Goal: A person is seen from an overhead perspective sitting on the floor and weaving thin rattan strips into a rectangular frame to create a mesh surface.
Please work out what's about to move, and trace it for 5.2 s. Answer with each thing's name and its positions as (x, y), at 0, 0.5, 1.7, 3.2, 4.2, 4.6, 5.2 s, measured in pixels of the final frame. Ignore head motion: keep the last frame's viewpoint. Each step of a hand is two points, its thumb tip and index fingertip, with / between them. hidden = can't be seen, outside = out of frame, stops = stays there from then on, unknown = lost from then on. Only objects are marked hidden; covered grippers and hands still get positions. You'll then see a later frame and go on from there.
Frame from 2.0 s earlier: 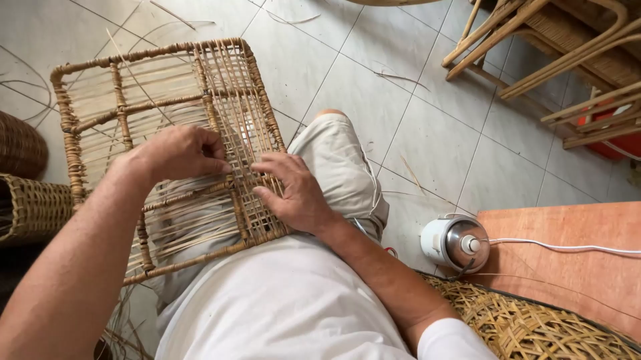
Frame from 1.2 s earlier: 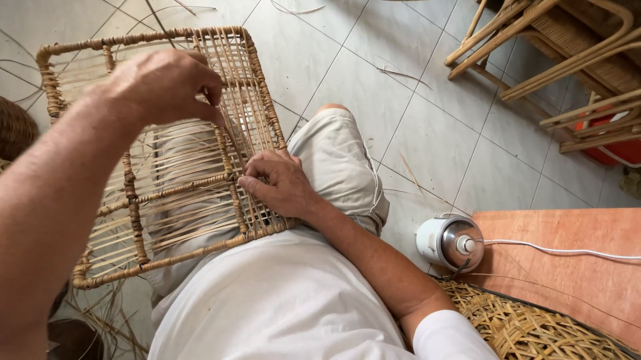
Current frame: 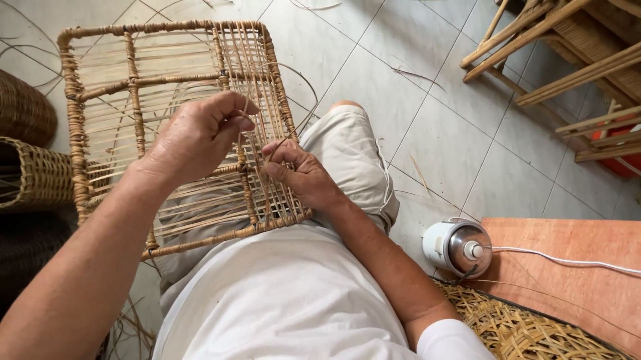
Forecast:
rectangular woven rattan frame: (180, 138) (183, 137) (190, 131) (185, 134) (186, 138) (203, 130) (192, 139)
thin rattan weaving strip: (298, 125) (261, 119) (247, 106) (251, 111) (264, 133) (286, 129) (286, 131)
left hand: (241, 124)/(251, 118) (246, 139)/(252, 122) (247, 155)/(249, 121) (240, 145)/(242, 144) (242, 144)/(244, 139) (238, 198)/(242, 189) (256, 176)/(246, 182)
right hand: (265, 167)/(272, 176) (254, 158)/(261, 166) (247, 136)/(252, 143) (249, 129)/(252, 136) (261, 114)/(260, 110) (304, 68)/(297, 62) (300, 59)/(286, 59)

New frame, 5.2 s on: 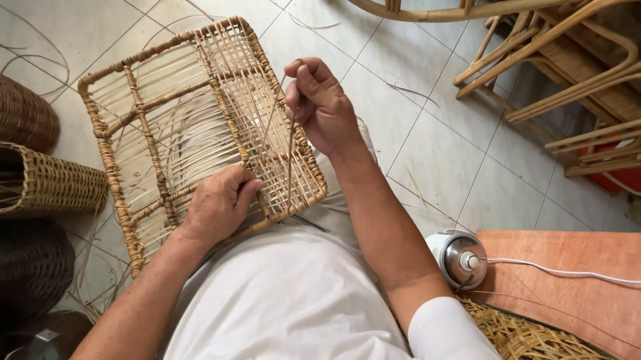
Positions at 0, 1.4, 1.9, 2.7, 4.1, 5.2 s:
thin rattan weaving strip: (291, 140) (265, 123) (269, 125) (242, 124) (283, 127) (264, 135)
left hand: (259, 183)/(250, 189) (292, 173)/(286, 170) (282, 139)/(275, 144) (182, 49)/(191, 41) (268, 135)/(273, 134) (267, 143)/(268, 141)
right hand: (306, 72)/(293, 71) (252, 91)/(243, 95) (284, 189)/(285, 181) (295, 203)/(290, 200) (293, 190)/(291, 193) (279, 181)/(280, 176)

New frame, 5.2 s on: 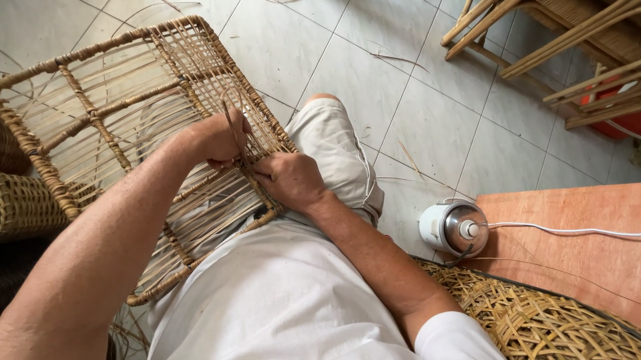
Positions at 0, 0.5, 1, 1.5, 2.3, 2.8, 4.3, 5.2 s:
thin rattan weaving strip: (234, 132) (233, 131) (228, 122) (243, 124) (263, 189) (262, 218) (241, 126) (148, 45)
left hand: (240, 140)/(242, 138) (237, 138)/(241, 141) (223, 136)/(213, 93) (249, 176)/(246, 170) (294, 240)/(294, 246) (263, 224)/(276, 238) (246, 161)/(244, 156) (155, 64)/(146, 60)
right hand: (257, 178)/(257, 173) (254, 175)/(255, 172) (255, 169)/(260, 169) (256, 165)/(258, 168) (241, 152)/(253, 157) (261, 208)/(243, 188) (264, 161)/(264, 142) (257, 197)/(265, 162)

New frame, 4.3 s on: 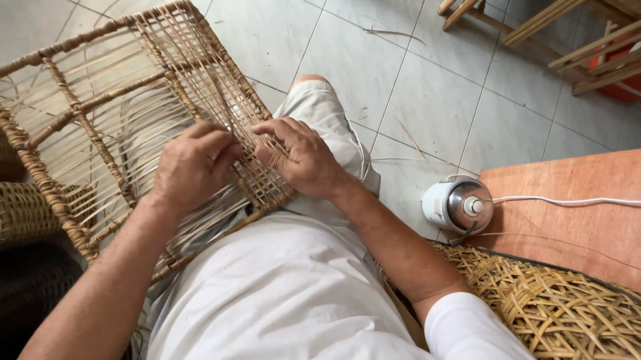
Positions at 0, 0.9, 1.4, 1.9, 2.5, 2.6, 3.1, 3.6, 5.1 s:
rectangular woven rattan frame: (140, 140) (144, 141) (164, 154) (164, 114) (152, 128) (150, 127) (153, 118) (148, 87) (183, 117)
thin rattan weaving strip: (228, 115) (127, 37) (111, 33) hidden hidden hidden (114, 12) outside outside
left hand: (237, 150)/(234, 146) (136, 57)/(126, 54) (125, 40)/(115, 45) outside outside/(88, 3) outside outside outside (182, 15)/(170, 14)
right hand: (252, 148)/(251, 129) (250, 187)/(255, 151) (258, 143)/(274, 113) (286, 146)/(296, 101) (242, 170)/(280, 102) (237, 163)/(276, 100) (237, 162)/(278, 96) (261, 158)/(293, 95) (282, 150)/(287, 111)

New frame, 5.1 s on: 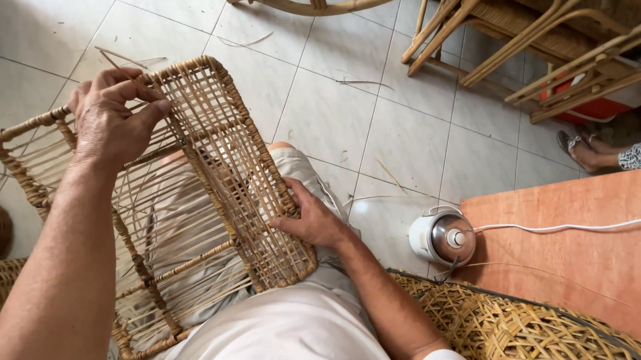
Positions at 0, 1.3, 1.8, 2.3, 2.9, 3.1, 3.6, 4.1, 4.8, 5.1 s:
rectangular woven rattan frame: (175, 205) (128, 225) (138, 210) (178, 211) (173, 211) (182, 211) (180, 208) (195, 217) (188, 220) (187, 222)
thin rattan weaving strip: (150, 85) (94, 95) (135, 92) (169, 112) (164, 109) (167, 110) (174, 110) (182, 111) (183, 116) (181, 118)
left hand: (169, 109)/(158, 109) (143, 108)/(127, 114) (157, 102)/(141, 103) (180, 129)/(174, 126) (173, 126)/(168, 123) (181, 135)/(173, 126) (200, 138)/(195, 136) (194, 137)/(187, 132) (190, 125)/(184, 129) (190, 129)/(183, 131)
right hand: (275, 226)/(277, 180) (259, 213)/(269, 151) (254, 188)/(260, 141) (240, 193)/(251, 157) (269, 187)/(267, 159) (339, 190)/(337, 174) (376, 296)/(374, 283) (513, 305)/(520, 279) (611, 322)/(637, 299) (589, 311)/(607, 288)

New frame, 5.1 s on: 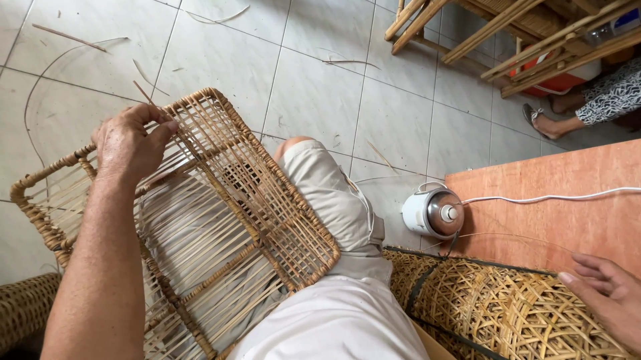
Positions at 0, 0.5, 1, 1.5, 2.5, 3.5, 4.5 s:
rectangular woven rattan frame: (185, 230) (184, 231) (183, 230) (178, 231) (169, 241) (172, 243) (175, 242)
thin rattan weaving strip: (163, 115) (163, 116) (158, 113) (141, 100) (152, 102) (188, 137) (204, 147)
left hand: (176, 127)/(167, 130) (175, 126)/(169, 132) (173, 126)/(163, 132) (159, 112)/(154, 115) (220, 197)/(216, 201) (215, 197)/(214, 196) (160, 177)/(153, 159)
right hand: (567, 281)/(579, 259) (574, 286)/(587, 264) (444, 252)/(447, 228) (358, 229)/(347, 215) (151, 108)/(150, 107) (158, 105)/(153, 103) (159, 131)/(160, 131)

